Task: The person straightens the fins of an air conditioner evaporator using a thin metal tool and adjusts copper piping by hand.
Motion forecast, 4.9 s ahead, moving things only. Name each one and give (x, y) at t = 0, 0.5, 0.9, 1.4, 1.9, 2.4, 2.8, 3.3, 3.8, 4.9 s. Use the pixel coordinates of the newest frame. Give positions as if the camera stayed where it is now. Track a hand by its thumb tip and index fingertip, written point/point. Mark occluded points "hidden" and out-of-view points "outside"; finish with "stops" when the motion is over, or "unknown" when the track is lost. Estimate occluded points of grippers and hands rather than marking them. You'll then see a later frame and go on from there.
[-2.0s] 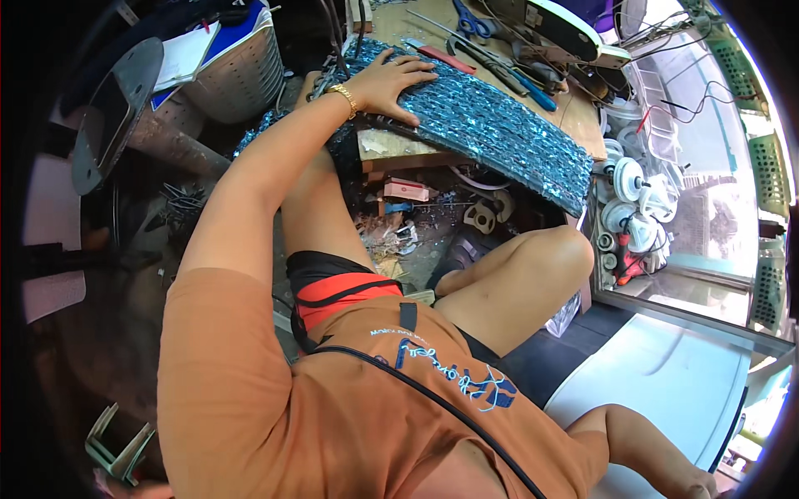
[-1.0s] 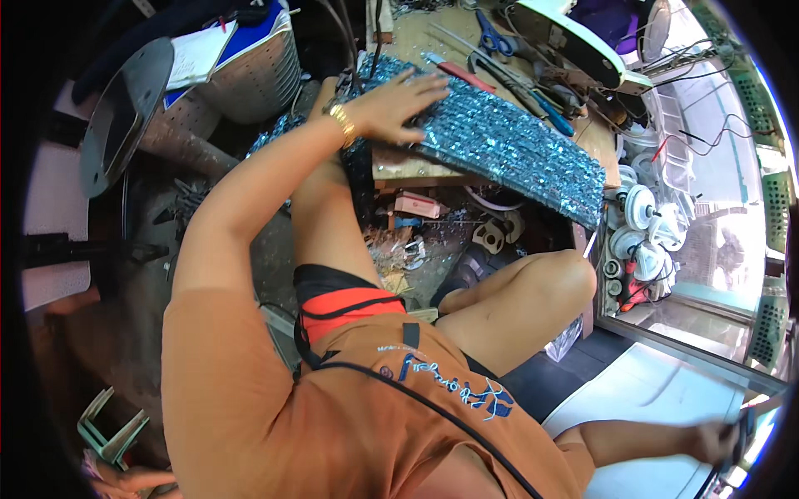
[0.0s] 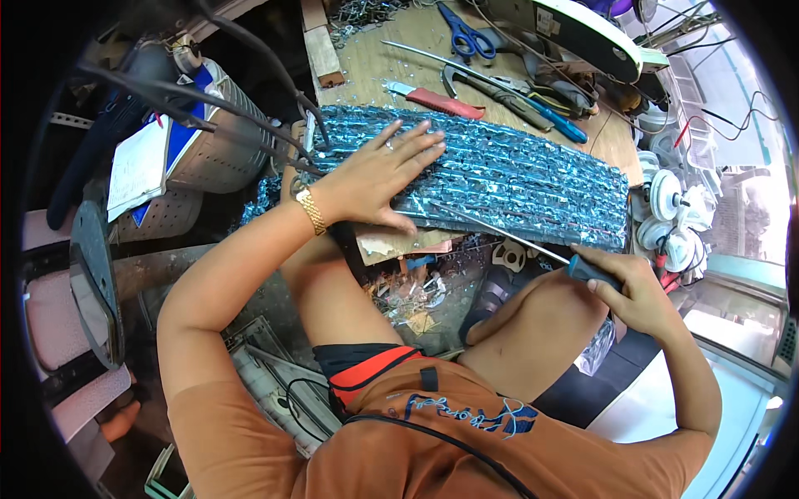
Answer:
long screwdriver with black and light blue handle: (531, 245) (526, 224) (527, 237) (525, 239) (530, 239) (540, 228) (486, 73) (453, 82) stops
red utility knife: (434, 101) (434, 101) (434, 101) (434, 101) (434, 101) (434, 101) (434, 101) (420, 95) (453, 49) (418, 178)
left hand: (414, 235)/(442, 148) (421, 244)/(444, 157) (421, 238)/(442, 154) (422, 238)/(443, 158) (422, 234)/(443, 155) (420, 230)/(441, 163) (364, 201)/(361, 190) (310, 161)/(307, 133) (296, 150)/(312, 134) (312, 146)/(319, 138)
right hand: (593, 289)/(578, 249) (605, 259)/(578, 222) (596, 282)/(572, 245) (599, 274)/(574, 249) (599, 277)/(582, 254) (605, 265)/(590, 228) (535, 118)/(537, 92) (427, 103)/(437, 93) (448, 66)/(448, 57) (341, 184)/(338, 176)

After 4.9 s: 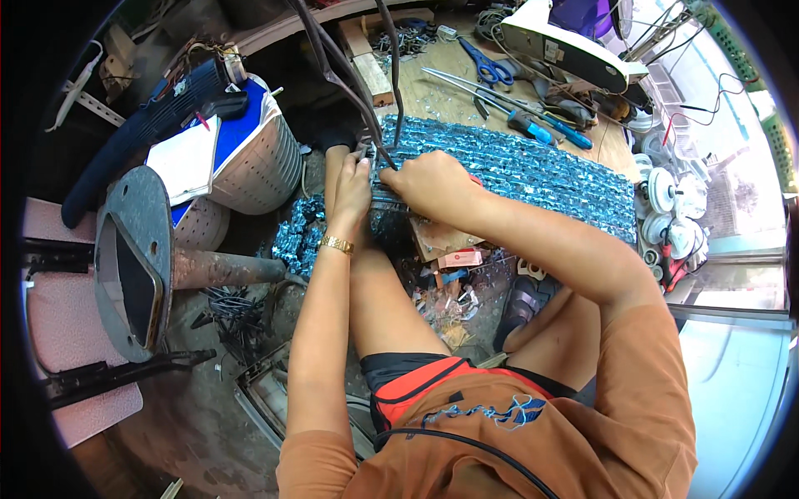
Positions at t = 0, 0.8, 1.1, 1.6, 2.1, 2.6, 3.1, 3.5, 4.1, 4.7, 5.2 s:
blue finned evaporator coil with copper pipes: (506, 175) (509, 168) (514, 170) (517, 168) (517, 168) (519, 175) (509, 179) (528, 186) stops
long screwdriver with black and light blue handle: (489, 104) (489, 104) (489, 104) (489, 104) (489, 104) (489, 104) (489, 104) (500, 99) (496, 106) (526, 95) (571, 231)
red utility knife: (472, 180) hidden hidden (449, 190) (477, 198) (505, 204) (561, 165) (497, 124) stops
left hand: (364, 160)/(366, 154) (371, 160)/(367, 154) (370, 160)/(367, 153) (372, 159)/(367, 153) (369, 161)/(365, 153) (370, 160)/(366, 153) (358, 160)/(351, 147) (397, 182)/(376, 150) (399, 180)/(388, 124) (412, 178)/(412, 141) (414, 184)/(408, 156)
right hand: (402, 188)/(398, 182) (421, 191)/(416, 183) (434, 192)/(431, 185) (455, 194)/(452, 190) (482, 202)/(481, 194) (513, 209)/(508, 201) (553, 174)/(554, 162) (494, 106)/(495, 91) (520, 138)/(523, 119) (552, 131)/(553, 110) (618, 259)/(600, 241)

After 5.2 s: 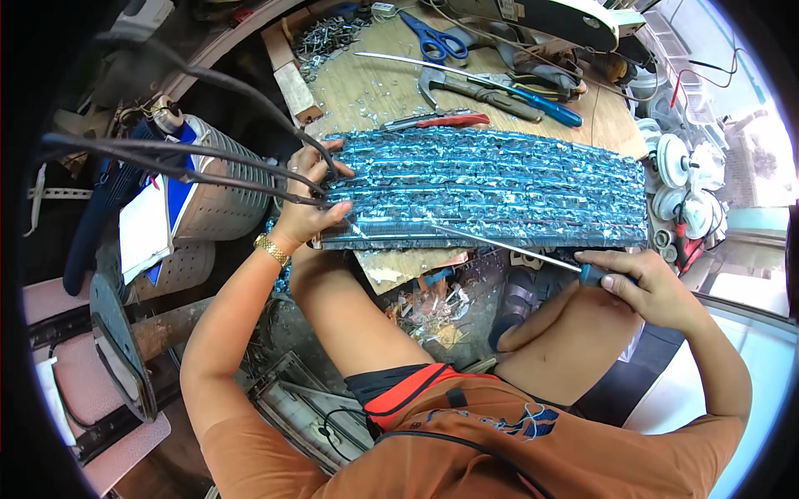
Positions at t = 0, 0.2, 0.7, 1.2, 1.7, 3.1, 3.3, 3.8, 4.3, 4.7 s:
blue finned evaporator coil with copper pipes: (487, 187) (484, 187) (484, 188) (482, 189) (477, 189) (484, 186) (487, 184) (470, 186) stops
long screwdriver with black and light blue handle: (539, 257) (528, 249) (525, 239) (540, 246) (529, 248) (547, 274) (531, 262) (510, 252) (519, 256) (504, 260)
right hand: (605, 285)/(584, 258) (603, 279)/(577, 252) (597, 269)/(571, 241) (615, 276)/(586, 250) (601, 278)/(573, 251) (617, 319)/(592, 282) (605, 304)/(581, 272) (584, 285)/(554, 258) (587, 292)/(566, 269) (576, 292)/(559, 273)

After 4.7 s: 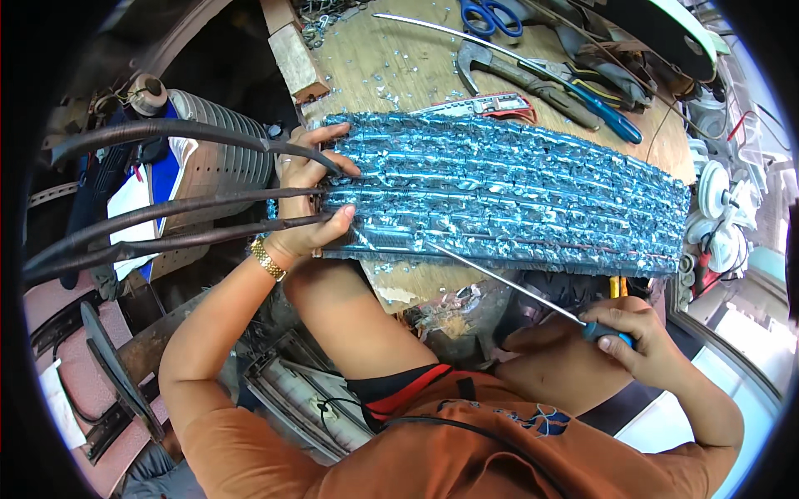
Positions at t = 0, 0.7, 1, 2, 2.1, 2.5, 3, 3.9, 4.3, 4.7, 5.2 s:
blue finned evaporator coil with copper pipes: (509, 192) (527, 186) (519, 185) (515, 185) (512, 185) (517, 182) (516, 186) (533, 185) (526, 184) (527, 189) (519, 199)
long screwdriver with black and light blue handle: (531, 293) (559, 310) (532, 295) (536, 288) (536, 287) (543, 290) (539, 287) (530, 303) (511, 297) (517, 317) (508, 308)
left hand: (356, 210)/(349, 172) (357, 212)/(348, 176) (359, 213)/(348, 178) (360, 218)/(351, 180) (360, 221)/(351, 182) (360, 215)/(349, 177) (362, 215)/(354, 180) (369, 199)/(352, 166) (373, 199)/(358, 164) (370, 208)/(351, 162) (362, 243)/(358, 178)
right hand: (601, 342)/(588, 316) (623, 370)/(614, 321) (612, 357)/(585, 307) (613, 344)/(596, 308) (615, 342)/(596, 307) (609, 346)/(595, 308) (604, 343)/(592, 307) (579, 369)/(575, 338) (557, 364)/(555, 331) (571, 379)/(570, 336) (585, 364)/(562, 313)

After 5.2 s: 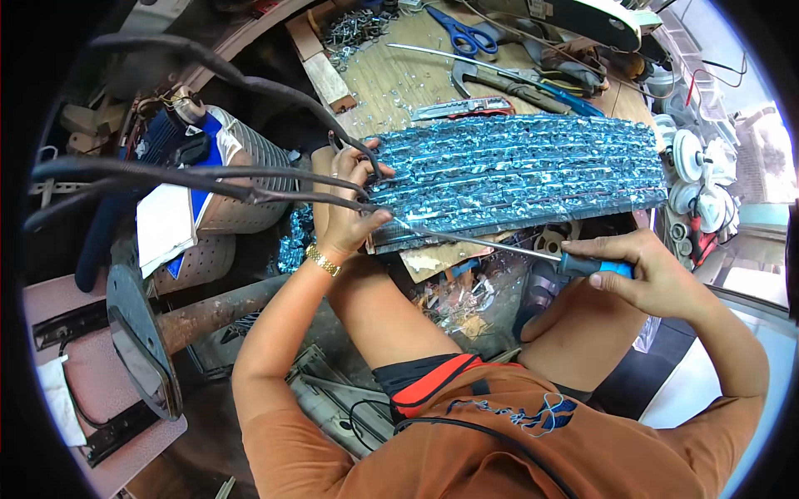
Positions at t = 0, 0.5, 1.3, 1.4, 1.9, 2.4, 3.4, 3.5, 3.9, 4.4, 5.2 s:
blue finned evaporator coil with copper pipes: (517, 173) (504, 171) (515, 172) (513, 172) (509, 173) (516, 173) (509, 171) (506, 170) stops
long screwdriver with black and light blue handle: (524, 251) (515, 255) (524, 247) (529, 252) (540, 236) (536, 238) (516, 227) (510, 223) (503, 218) (500, 221) (502, 210)
right hand: (599, 286)/(568, 246) (582, 285)/(562, 256) (587, 273)/(569, 248) (592, 277)/(574, 250) (608, 260)/(585, 229) (599, 271)/(583, 242) (598, 252)/(567, 221) (591, 246)/(560, 219) (581, 236)/(553, 212) (582, 243)/(556, 218) (572, 222)/(545, 202)

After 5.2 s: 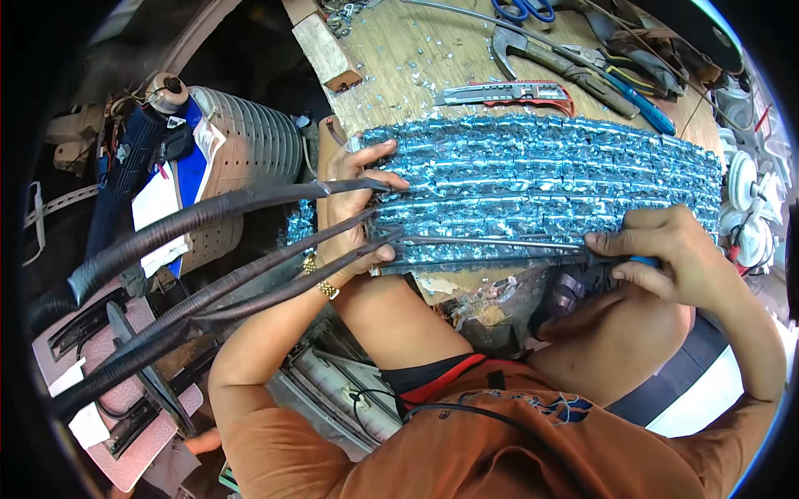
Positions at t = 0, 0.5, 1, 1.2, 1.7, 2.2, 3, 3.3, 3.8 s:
blue finned evaporator coil with copper pipes: (547, 190) (557, 192) (545, 190) (543, 190) (556, 191) (550, 193) (562, 200) stops
long screwdriver with black and light blue handle: (537, 245) (537, 274) (526, 291) (524, 300) (533, 294) (516, 277) (519, 289) (571, 302) (595, 224)
left hand: (394, 267)/(398, 181) (394, 255)/(393, 179) (399, 262)/(395, 186) (401, 258)/(399, 185) (391, 247)/(392, 178) (392, 249)/(394, 179) (389, 242)/(391, 175) (411, 232)/(396, 171) (417, 231)/(395, 159)
right hand: (617, 280)/(592, 248) (613, 311)/(596, 277) (604, 328)/(591, 300) (597, 342)/(580, 312) (602, 343)/(593, 307) (593, 318)/(577, 284) (584, 341)/(575, 295) (618, 362)/(615, 334) (608, 322)/(630, 282)

